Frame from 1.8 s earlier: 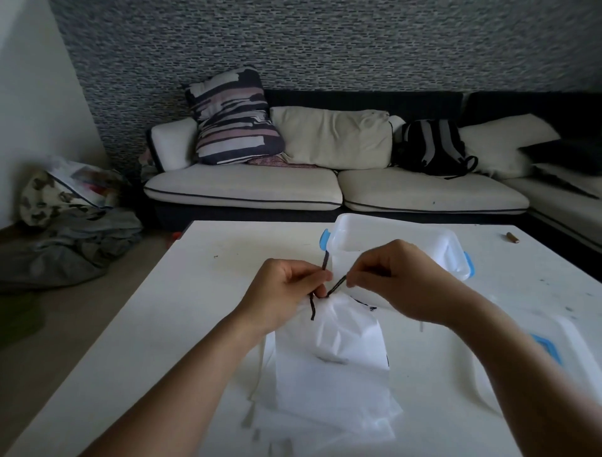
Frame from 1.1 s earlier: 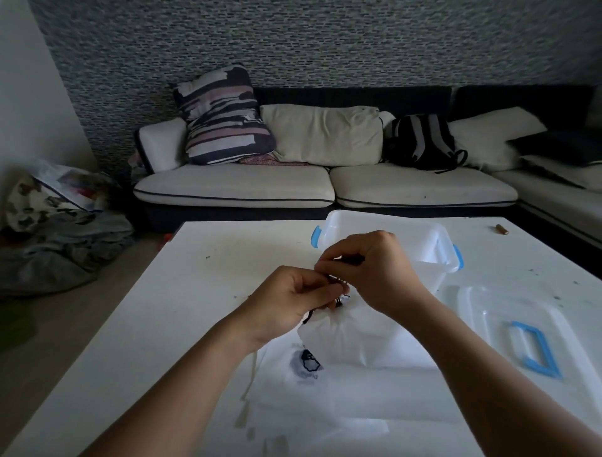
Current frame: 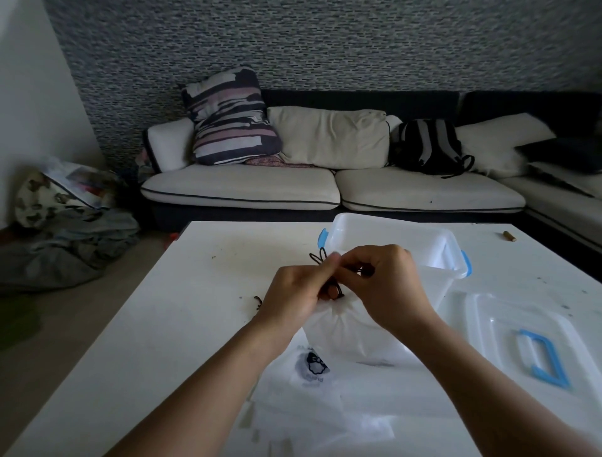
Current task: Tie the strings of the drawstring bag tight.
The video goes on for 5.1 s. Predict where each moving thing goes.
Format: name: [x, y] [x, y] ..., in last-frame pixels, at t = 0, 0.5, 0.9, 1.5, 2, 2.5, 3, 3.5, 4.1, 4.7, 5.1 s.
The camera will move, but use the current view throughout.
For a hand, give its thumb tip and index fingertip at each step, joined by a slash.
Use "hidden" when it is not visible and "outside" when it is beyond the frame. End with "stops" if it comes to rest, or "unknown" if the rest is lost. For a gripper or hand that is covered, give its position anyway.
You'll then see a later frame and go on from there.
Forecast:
white drawstring bag with bear print: [374, 356] [375, 356] [380, 357] [379, 364] [369, 344] [360, 359] [345, 367] [364, 375] [348, 349] [346, 340] [352, 339]
left hand: [337, 252]/[341, 292] [321, 261]/[340, 278] [329, 264]/[345, 283] [328, 263]/[345, 278] [330, 269]/[338, 272] [328, 264]/[340, 270] [336, 274]/[335, 289] [332, 264]/[346, 271] [328, 273]/[339, 286] [327, 267]/[340, 279] [329, 269]/[347, 272]
right hand: [336, 268]/[334, 277] [341, 267]/[339, 270] [350, 260]/[342, 244] [338, 260]/[335, 270] [336, 267]/[342, 290] [336, 281]/[334, 281] [339, 293]/[341, 276] [348, 278]/[331, 287] [335, 269]/[332, 270] [339, 284]/[332, 285] [331, 286]/[334, 281]

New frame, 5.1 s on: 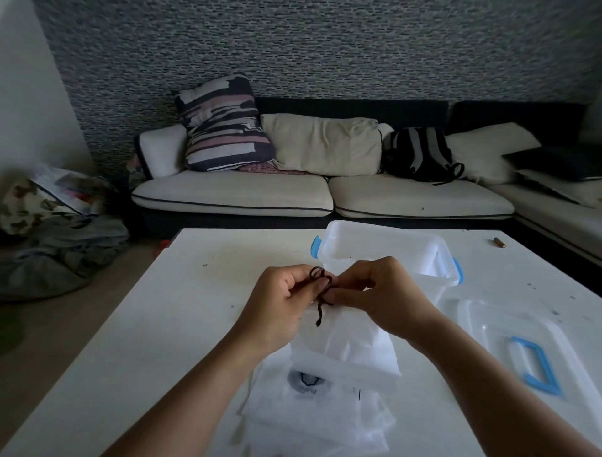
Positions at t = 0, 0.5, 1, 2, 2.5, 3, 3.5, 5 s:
white drawstring bag with bear print: [345, 351] [370, 378] [365, 389] [375, 350] [347, 370] [374, 376] [355, 380] [351, 379]
left hand: [322, 279]/[340, 281] [326, 278]/[337, 282] [326, 275]/[338, 278] [323, 277]/[334, 273] [321, 274]/[331, 269] [325, 280]/[335, 281] [322, 285]/[316, 266] [323, 276]/[338, 283]
right hand: [323, 296]/[326, 291] [328, 296]/[353, 302] [332, 297]/[330, 279] [358, 263]/[351, 276] [331, 261]/[322, 275] [326, 285]/[340, 281] [331, 293]/[327, 297] [332, 274]/[327, 287]

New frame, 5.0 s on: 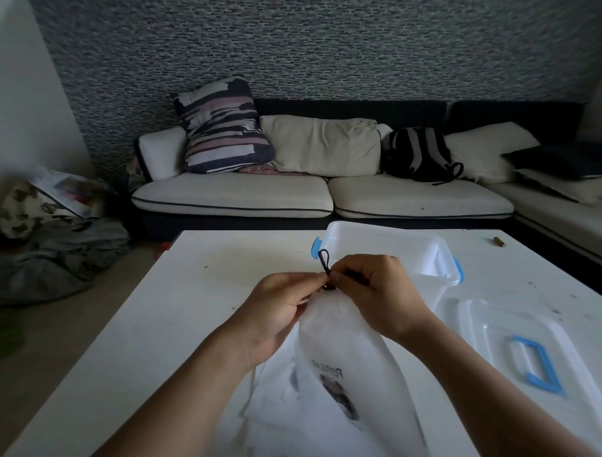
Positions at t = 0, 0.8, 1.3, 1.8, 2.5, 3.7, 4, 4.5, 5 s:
white drawstring bag with bear print: [353, 379] [348, 373] [347, 371] [362, 368] [356, 374] [361, 378] [363, 379] [345, 384] [325, 355]
left hand: [324, 277]/[339, 283] [310, 287]/[307, 260] [325, 282]/[326, 269] [321, 279]/[328, 285] [332, 290]/[336, 287] [324, 296]/[329, 284] [325, 301]/[330, 281] [324, 292]/[327, 281] [294, 258]/[300, 258]
right hand: [333, 275]/[328, 287] [331, 277]/[328, 293] [332, 277]/[327, 294] [335, 276]/[331, 289] [336, 274]/[327, 282] [334, 284]/[331, 299] [336, 284]/[323, 297] [334, 284]/[317, 294] [350, 265]/[352, 277]

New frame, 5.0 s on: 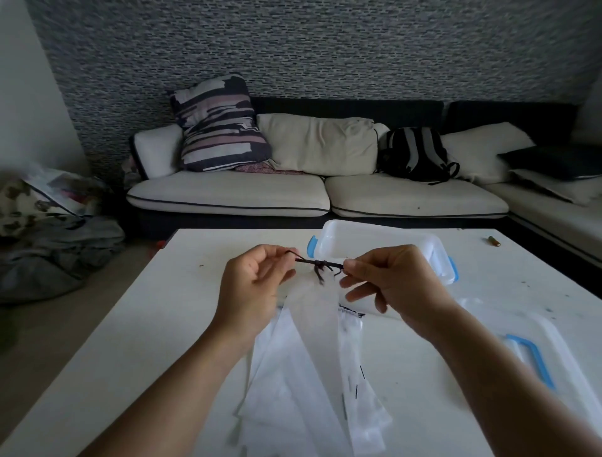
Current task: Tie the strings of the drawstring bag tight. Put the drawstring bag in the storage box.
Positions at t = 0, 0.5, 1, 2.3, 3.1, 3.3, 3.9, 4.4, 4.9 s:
white drawstring bag with bear print: [318, 353] [321, 322] [404, 240] [402, 272] stops
white drawstring bag with bear print: [282, 375] [282, 375] [282, 375] [285, 350] [308, 386] [301, 369] [287, 343] [322, 348] [322, 346]
left hand: [289, 257]/[295, 257] [282, 273]/[292, 274] [302, 263]/[303, 255] [318, 309]/[291, 290] [272, 254]/[288, 262] [259, 249]/[277, 257] [223, 255]/[246, 256] [243, 247]/[257, 266] [269, 289]/[268, 310]
right hand: [345, 264]/[347, 276] [297, 335]/[309, 288] [405, 199]/[392, 201] [336, 294]/[340, 296] [339, 279]/[338, 296] [338, 268]/[337, 290] [376, 266]/[367, 270] [377, 241]/[386, 263] [385, 246]/[389, 262]

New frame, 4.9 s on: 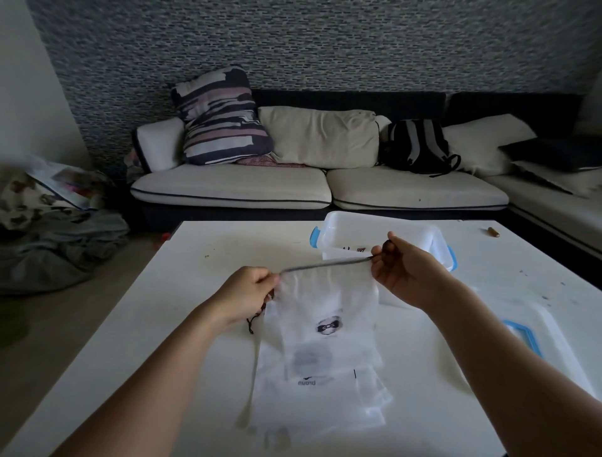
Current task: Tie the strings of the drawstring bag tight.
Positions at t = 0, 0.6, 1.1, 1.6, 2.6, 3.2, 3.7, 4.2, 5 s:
white drawstring bag with bear print: [328, 320] [311, 286] [299, 320] [312, 344] [308, 342] [324, 361] [297, 290] [310, 310] [353, 310]
left hand: [275, 276]/[274, 296] [180, 227]/[184, 239] [300, 251]/[308, 236] [323, 265]/[331, 258] [305, 247]/[318, 246] [298, 232]/[312, 238] [228, 233]/[232, 228] [243, 243]/[241, 215] [303, 265]/[301, 281]
right hand: [386, 234]/[390, 249] [423, 222]/[428, 233] [334, 236]/[328, 226] [321, 236]/[314, 223] [304, 294]/[306, 292] [316, 258]/[290, 267] [370, 232]/[363, 220] [319, 278]/[327, 288] [326, 256]/[326, 274]

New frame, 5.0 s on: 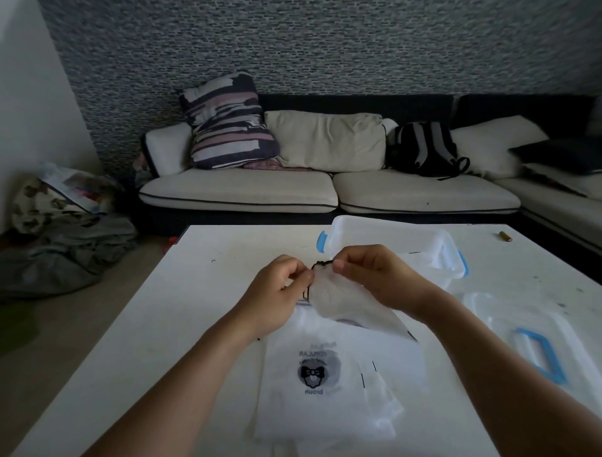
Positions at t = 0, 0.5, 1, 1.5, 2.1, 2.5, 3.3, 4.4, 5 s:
white drawstring bag with bear print: [362, 318] [307, 315] [322, 341] [321, 349] [316, 336] [320, 341] [331, 342] [341, 330] [326, 345]
left hand: [310, 271]/[309, 287] [306, 260]/[316, 275] [314, 264]/[317, 289] [324, 276]/[326, 296] [309, 255]/[326, 280] [311, 262]/[332, 281] [332, 275]/[343, 291] [316, 259]/[332, 267] [315, 256]/[334, 267]
right hand: [334, 262]/[334, 280] [331, 277]/[328, 285] [320, 261]/[317, 256] [325, 287]/[325, 281] [338, 249]/[350, 265] [338, 240]/[337, 260] [331, 254]/[334, 263] [349, 231]/[344, 246] [324, 262]/[322, 273]

